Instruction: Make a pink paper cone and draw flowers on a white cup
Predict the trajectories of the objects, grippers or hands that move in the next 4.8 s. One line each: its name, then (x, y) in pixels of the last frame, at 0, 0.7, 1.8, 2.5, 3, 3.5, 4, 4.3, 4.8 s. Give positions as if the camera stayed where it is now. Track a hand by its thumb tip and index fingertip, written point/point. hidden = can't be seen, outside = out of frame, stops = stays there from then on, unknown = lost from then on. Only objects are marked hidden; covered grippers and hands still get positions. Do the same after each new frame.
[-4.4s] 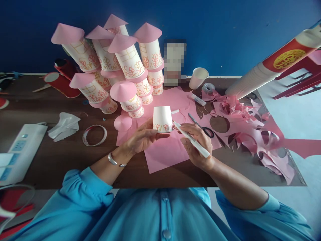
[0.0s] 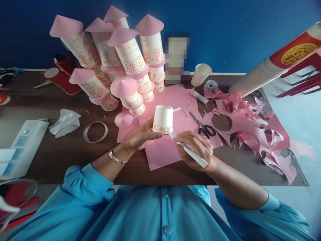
left hand: (166, 136)/(168, 123) (163, 134)/(167, 117) (165, 135)/(167, 124) (164, 133)/(169, 119) (164, 134)/(167, 124) (161, 130)/(167, 117) (164, 135)/(170, 123) (166, 135)/(170, 124) (166, 135)/(169, 125)

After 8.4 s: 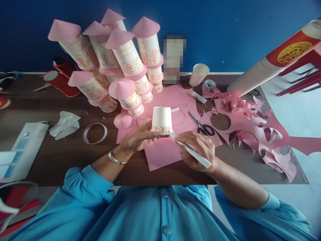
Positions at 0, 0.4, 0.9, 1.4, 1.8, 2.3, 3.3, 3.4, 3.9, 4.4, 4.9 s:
white marker with orange end: (193, 152) (193, 153) (190, 150) (190, 153) (189, 153) (195, 153) (196, 148) (194, 144) (192, 152) stops
left hand: (161, 134)/(167, 125) (160, 134)/(166, 123) (162, 141)/(168, 120) (165, 139)/(167, 127) (165, 139)/(168, 128) (163, 139)/(167, 128) (161, 137)/(167, 123) (160, 133)/(167, 118) (164, 136)/(169, 117) (165, 137)/(170, 119) (163, 136)/(166, 124)
right hand: (179, 144)/(175, 141) (179, 145)/(175, 143) (179, 144)/(174, 139) (178, 145)/(173, 143) (177, 144)/(171, 142) (180, 143)/(176, 143) (183, 141)/(179, 137) (182, 139)/(178, 135) (178, 145)/(173, 142) stops

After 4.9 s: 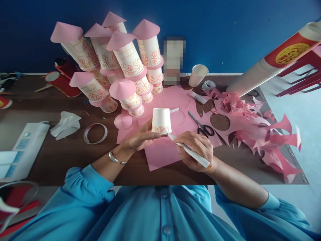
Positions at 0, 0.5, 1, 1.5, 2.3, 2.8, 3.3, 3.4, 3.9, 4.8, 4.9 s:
left hand: (163, 136)/(166, 124) (162, 135)/(166, 117) (162, 135)/(166, 121) (160, 133)/(168, 117) (165, 137)/(169, 119) (165, 137)/(168, 121) (164, 137)/(169, 118) (164, 137)/(169, 118) (162, 136)/(166, 124) stops

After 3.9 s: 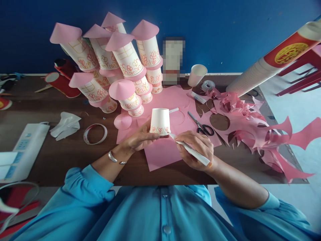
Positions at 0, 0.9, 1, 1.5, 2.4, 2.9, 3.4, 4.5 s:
white marker with orange end: (191, 151) (190, 152) (193, 153) (193, 149) (191, 137) (195, 142) (192, 152) (189, 151)
left hand: (162, 136)/(165, 124) (162, 136)/(165, 125) (161, 135)/(165, 124) (158, 134)/(164, 116) (157, 136)/(163, 124) (163, 138)/(164, 118) (168, 140)/(168, 118) (166, 138)/(166, 120)
right hand: (179, 144)/(174, 142) (178, 145)/(173, 143) (179, 145)/(174, 142) (180, 142)/(176, 138) (180, 135)/(178, 127) (183, 138)/(178, 132) (178, 143)/(176, 142) (177, 142)/(172, 140)

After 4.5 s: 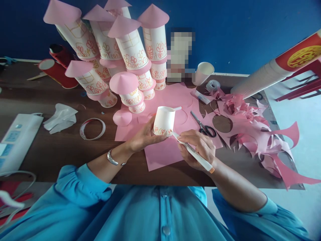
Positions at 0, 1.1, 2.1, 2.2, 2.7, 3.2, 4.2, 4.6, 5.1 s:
white paper cup with drawn flowers: (164, 122) (165, 123) (165, 123) (165, 123) (168, 127) (170, 132) stops
white marker with orange end: (194, 153) (193, 154) (194, 153) (195, 154) (191, 125) (196, 118) (210, 115) (210, 113) (203, 109)
small marker cap: hidden hidden hidden hidden (160, 114) (160, 114) (161, 116) (167, 114) (175, 112)
left hand: (168, 138)/(168, 118) (169, 139)/(170, 122) (170, 140)/(170, 125) (170, 139)/(170, 124) (171, 142)/(167, 119) (166, 147)/(167, 116) (163, 119)/(160, 116) (169, 117)/(165, 114) (173, 116)/(174, 114)
right hand: (180, 142)/(176, 141) (179, 143)/(177, 142) (180, 143)/(177, 142) (181, 144)/(178, 140) (186, 128)/(183, 112) (188, 120)/(187, 107) (199, 113)/(192, 114) (195, 112)/(192, 114) (188, 108)/(185, 113)

